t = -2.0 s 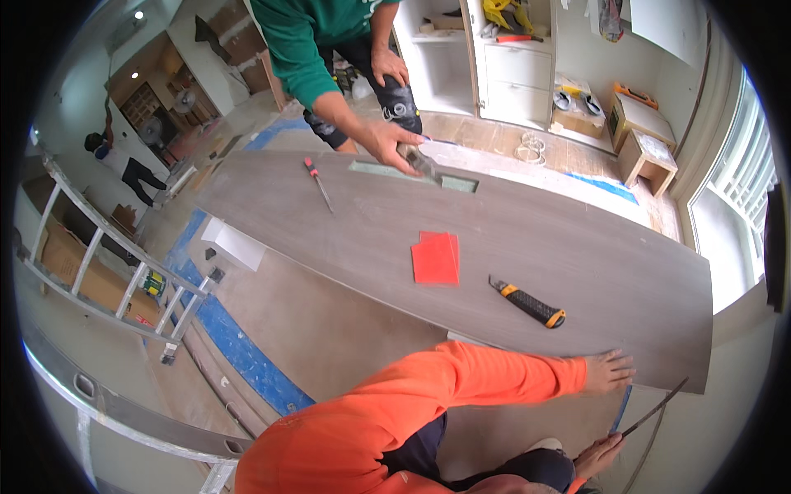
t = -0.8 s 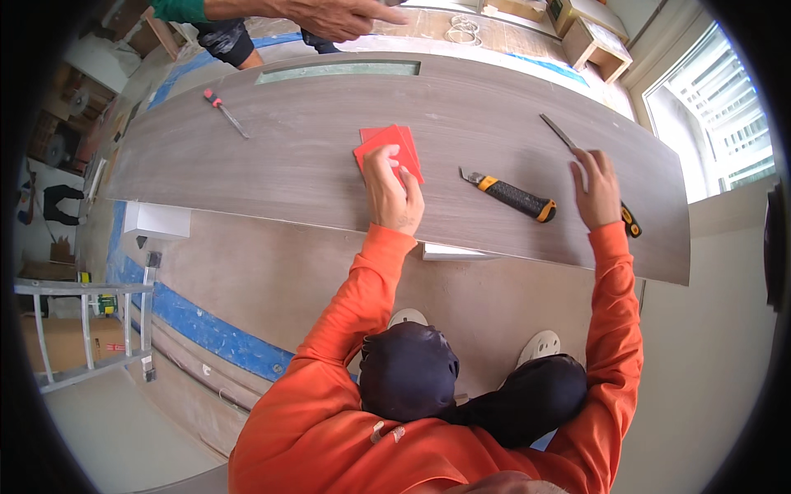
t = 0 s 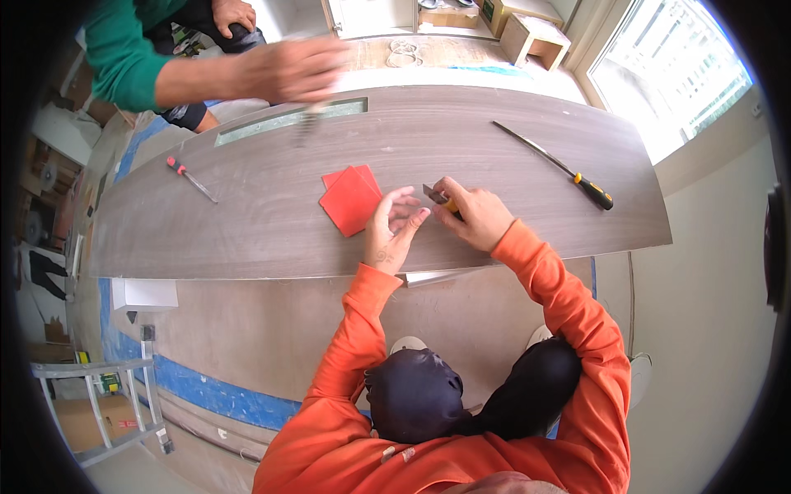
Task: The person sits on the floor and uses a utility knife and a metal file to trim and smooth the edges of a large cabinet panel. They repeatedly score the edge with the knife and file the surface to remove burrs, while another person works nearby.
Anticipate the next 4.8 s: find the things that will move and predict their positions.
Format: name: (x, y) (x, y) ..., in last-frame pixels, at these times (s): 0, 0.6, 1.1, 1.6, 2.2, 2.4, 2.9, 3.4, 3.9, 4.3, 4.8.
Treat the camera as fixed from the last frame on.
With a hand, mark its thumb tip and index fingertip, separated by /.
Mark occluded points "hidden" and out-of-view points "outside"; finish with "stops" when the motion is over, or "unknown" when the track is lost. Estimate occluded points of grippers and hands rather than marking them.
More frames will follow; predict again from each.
black and yellow utility knife: (455, 207) (436, 212) (464, 239) (518, 233) (528, 234) (530, 237) (554, 279) (586, 294) (650, 262) stops
left hand: (418, 206)/(409, 188) (409, 198)/(409, 194) (419, 197)/(423, 196) (440, 192)/(447, 193) (435, 198)/(444, 196) (436, 199)/(444, 197) (479, 222)/(484, 217) (550, 257)/(571, 224) (538, 253)/(569, 226) (532, 255)/(569, 226) (542, 255)/(573, 229)
right hand: (441, 212)/(441, 192) (420, 211)/(426, 197) (446, 214)/(441, 235) (509, 202)/(489, 204) (523, 200)/(503, 198) (525, 200)/(507, 199) (560, 239)/(552, 238) (610, 264)/(605, 258) (666, 245)/(668, 244) stops

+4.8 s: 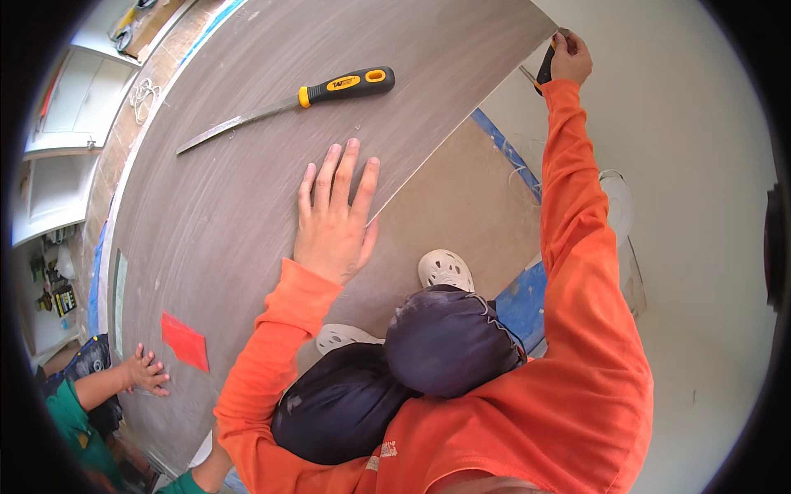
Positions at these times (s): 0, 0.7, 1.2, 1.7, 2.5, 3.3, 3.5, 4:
black and yellow utility knife: (548, 62) (552, 67) (532, 89) (470, 151) (556, 50) (487, 128) (452, 180) (495, 137)
left hand: (368, 214)/(375, 158) (375, 225)/(382, 170) (347, 240)/(365, 176) (344, 243)/(362, 176) unknown
right hand: (559, 34)/(564, 34) (565, 40)/(562, 35) (544, 57)/(543, 52) (479, 118)/(477, 111) (558, 40)/(559, 35) (485, 109)/(484, 102) (440, 153)/(439, 147) (500, 107)/(501, 101)

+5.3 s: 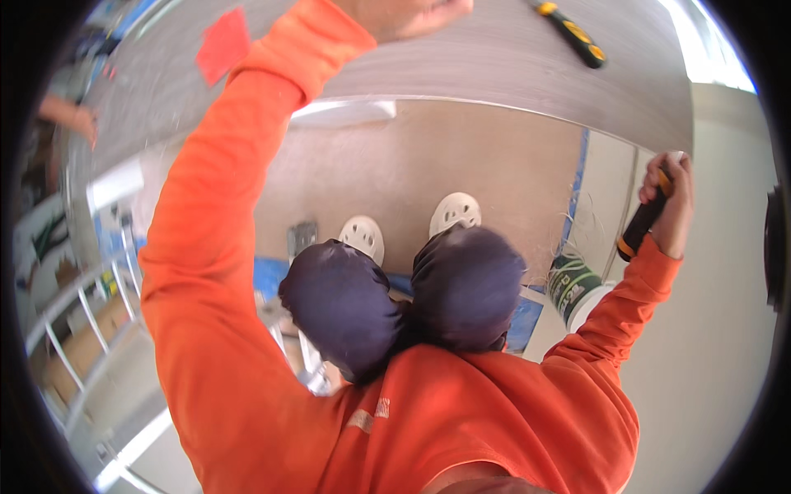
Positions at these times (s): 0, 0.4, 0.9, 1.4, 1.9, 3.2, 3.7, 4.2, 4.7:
black and yellow utility knife: (648, 212) (624, 184) (640, 195) (628, 178) (604, 171) (464, 145) (568, 161) (533, 158) (450, 147)
left hand: outside (456, 85)/(484, 46) (409, 19)/outside outside outside outside stops
right hand: (670, 152)/(662, 158) (655, 162)/(660, 162) (666, 166)/(667, 169) (648, 167)/(652, 165) (631, 161)/(636, 159) (468, 129)/(474, 116) (573, 146)/(580, 142) (539, 138)/(547, 131) (458, 127)/(464, 117)

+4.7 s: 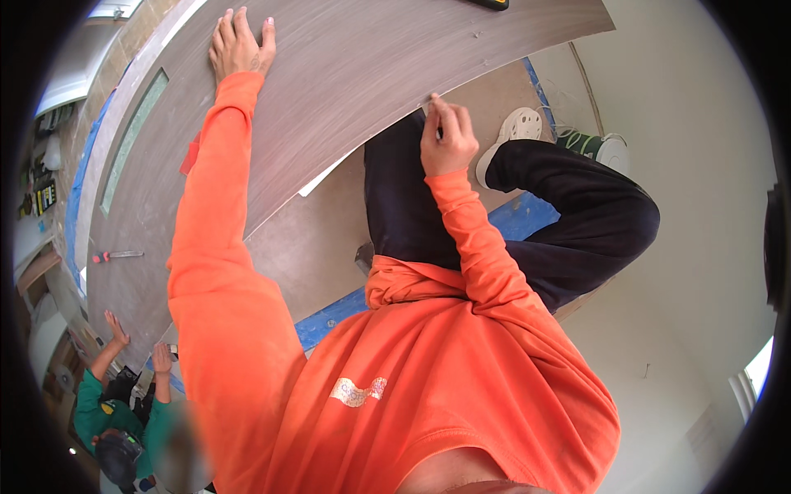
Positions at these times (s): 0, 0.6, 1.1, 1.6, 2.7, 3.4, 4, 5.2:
black and yellow utility knife: (439, 126) (504, 171) outside (175, 254) hidden hidden (274, 106) (145, 232)
left hand: (268, 21)/(242, 8) (265, 23)/(244, 9) (215, 135)/(200, 140) (218, 253)/(226, 254) (239, 223)/(245, 202) (254, 233)/(235, 202) (229, 242)/(220, 210) (262, 189)/(248, 185)
right hand: (434, 108)/(434, 99) (493, 135)/(486, 124) outside (183, 255)/(183, 259) (191, 264)/(191, 269) (216, 233)/(217, 241) (327, 129)/(326, 144) (202, 239)/(206, 246)

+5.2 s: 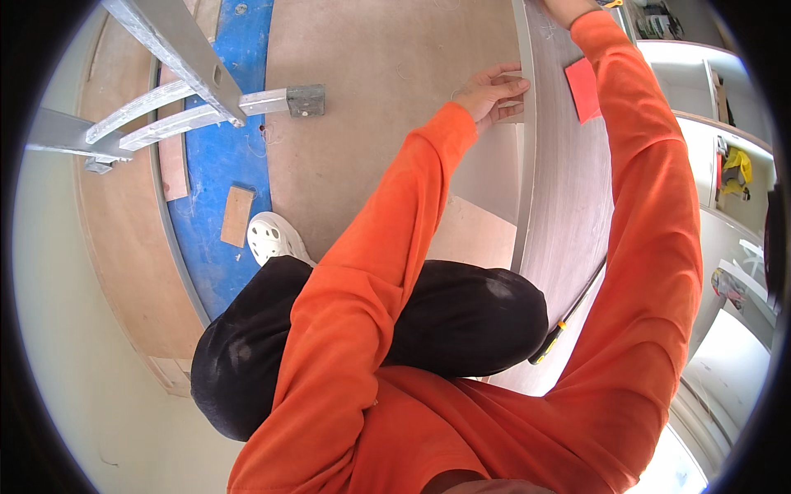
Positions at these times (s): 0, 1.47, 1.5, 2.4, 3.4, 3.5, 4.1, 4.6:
black and yellow utility knife: (608, 4) (612, 14) (613, 16) (619, 101) hidden hidden hidden (590, 208)
left hand: (524, 83)/(521, 69) (489, 20)/(536, 40) (488, 21)/(539, 39) (450, 9)/(513, 32) (518, 65)/(514, 54) (516, 66)/(513, 55) (485, 55)/(500, 48) (507, 17)/(507, 29)
right hand: outside outside outside (540, 87)/(533, 73) (529, 17)/(519, 10) (529, 14)/(518, 6) (536, 50)/(526, 39) (532, 211)/(529, 203)

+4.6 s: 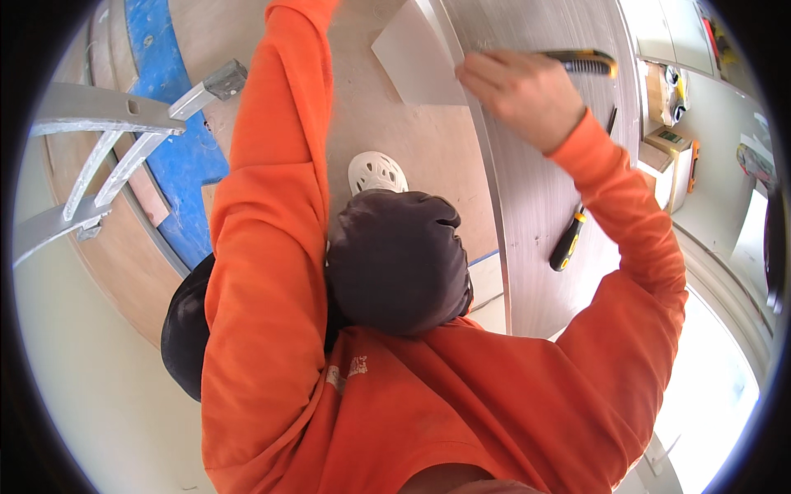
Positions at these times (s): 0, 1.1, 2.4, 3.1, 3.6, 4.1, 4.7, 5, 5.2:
black and yellow utility knife: (556, 62) hidden hidden hidden outside (566, 146) (628, 129) (615, 107) (624, 71)
right hand: (485, 85)/(476, 77) outside unknown

